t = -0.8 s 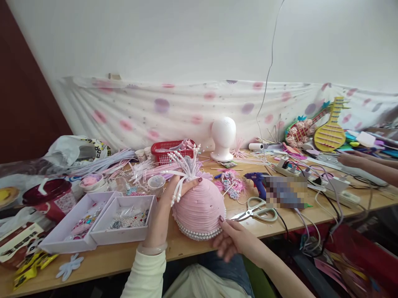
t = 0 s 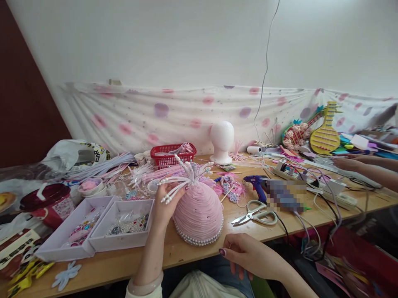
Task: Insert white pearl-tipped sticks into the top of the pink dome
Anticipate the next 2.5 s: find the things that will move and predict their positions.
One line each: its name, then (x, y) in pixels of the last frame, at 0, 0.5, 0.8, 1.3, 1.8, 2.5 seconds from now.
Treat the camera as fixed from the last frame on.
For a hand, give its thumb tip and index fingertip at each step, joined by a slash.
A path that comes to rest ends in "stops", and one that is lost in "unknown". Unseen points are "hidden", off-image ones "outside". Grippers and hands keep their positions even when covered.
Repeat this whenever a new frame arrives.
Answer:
left hand: (184, 188)/(177, 181) (179, 205)/(170, 196) (179, 205)/(172, 197) (180, 177)/(181, 174) (185, 184)/(189, 182) (183, 184)/(187, 181)
right hand: (219, 250)/(227, 258) (226, 251)/(226, 240) (221, 241)/(228, 242) (199, 187)/(197, 187) (192, 201)/(191, 194) (191, 199)/(192, 193)

